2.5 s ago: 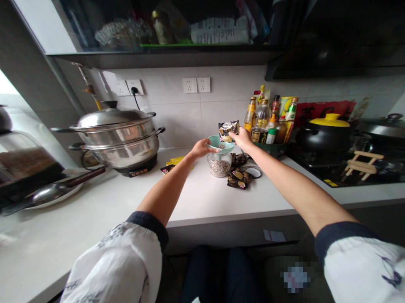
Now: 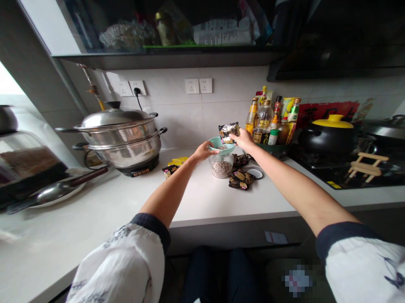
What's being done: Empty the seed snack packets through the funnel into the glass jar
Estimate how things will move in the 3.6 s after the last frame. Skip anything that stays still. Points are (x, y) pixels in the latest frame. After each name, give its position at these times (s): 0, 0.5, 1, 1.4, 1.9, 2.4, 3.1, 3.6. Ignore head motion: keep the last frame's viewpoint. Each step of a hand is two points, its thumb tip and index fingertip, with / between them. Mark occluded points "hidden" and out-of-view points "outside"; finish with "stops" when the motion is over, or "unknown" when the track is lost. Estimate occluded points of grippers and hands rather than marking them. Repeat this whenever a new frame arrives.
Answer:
black and gold seed packet: (229, 132) (231, 132) (235, 131) (233, 131) (234, 132) (233, 133) (237, 134) (238, 129)
left hand: (220, 153)/(213, 148) (221, 154)/(214, 147) (220, 153)/(211, 148) (219, 154)/(211, 148) (220, 152)/(211, 147) (220, 154)/(212, 148) (218, 149)/(213, 143) (220, 134)/(219, 136)

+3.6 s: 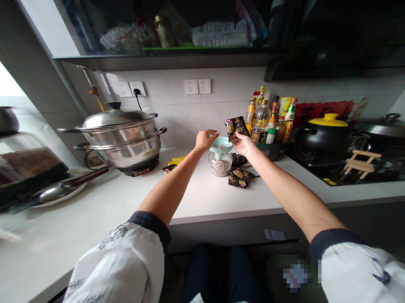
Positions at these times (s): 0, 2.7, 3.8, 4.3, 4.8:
black and gold seed packet: (237, 128) (214, 132) (211, 125) stops
left hand: (219, 133)/(218, 135) (207, 135)/(208, 136) (206, 131)/(206, 131) stops
right hand: (235, 132)/(235, 133) (221, 149)/(218, 151) (218, 141)/(221, 143) unknown

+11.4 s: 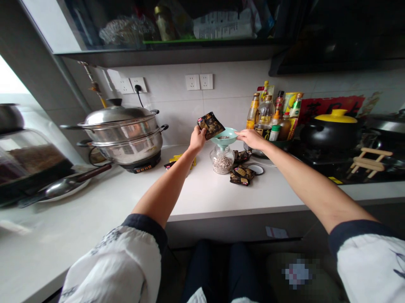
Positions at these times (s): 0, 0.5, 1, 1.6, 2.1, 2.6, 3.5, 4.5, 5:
black and gold seed packet: (211, 125) (211, 125) (211, 125) (212, 126) (212, 127) (212, 128) (211, 129) (217, 121) (237, 122)
right hand: (237, 139)/(232, 134) (236, 138)/(232, 134) (237, 139)/(232, 134) (237, 139)/(232, 135) (237, 140)/(232, 135) (235, 140)/(231, 136) (236, 142)/(231, 139) (230, 125)/(232, 122) (235, 125)/(236, 125)

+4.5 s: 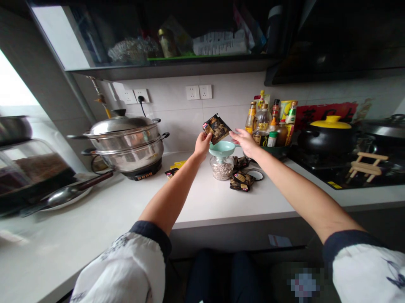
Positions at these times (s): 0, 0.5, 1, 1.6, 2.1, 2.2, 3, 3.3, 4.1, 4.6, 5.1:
black and gold seed packet: (216, 129) (235, 129) (236, 132) (231, 132) (230, 128) (230, 128) (228, 132) stops
left hand: (211, 133)/(212, 134) (218, 149)/(212, 140) (223, 156)/(215, 147) (224, 156)/(215, 146) (223, 155)/(213, 146) stops
right hand: (229, 133)/(231, 130) (234, 132)/(235, 132) (237, 131)/(240, 132) (231, 131)/(235, 133) (232, 130)/(235, 133) (232, 130)/(235, 133) (229, 132)/(233, 136) (231, 131)/(231, 134) (231, 130)/(233, 135) stops

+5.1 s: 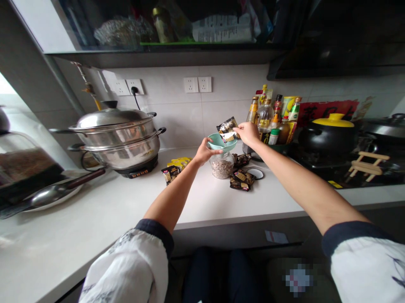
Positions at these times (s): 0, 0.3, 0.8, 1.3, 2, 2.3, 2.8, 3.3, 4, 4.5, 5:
black and gold seed packet: (228, 129) (228, 128) (227, 130) (229, 128) (229, 128) (228, 131) (228, 127) (228, 133) (229, 135) (230, 134) (246, 154)
right hand: (234, 128)/(236, 134) (234, 129)/(236, 134) (233, 129)/(235, 135) (235, 126)/(237, 132) (235, 125)/(237, 132) (235, 125)/(235, 128) (235, 126)/(234, 127) (236, 127)/(236, 129) (235, 130)/(236, 132) (238, 130)/(238, 133) (254, 154)/(258, 153)

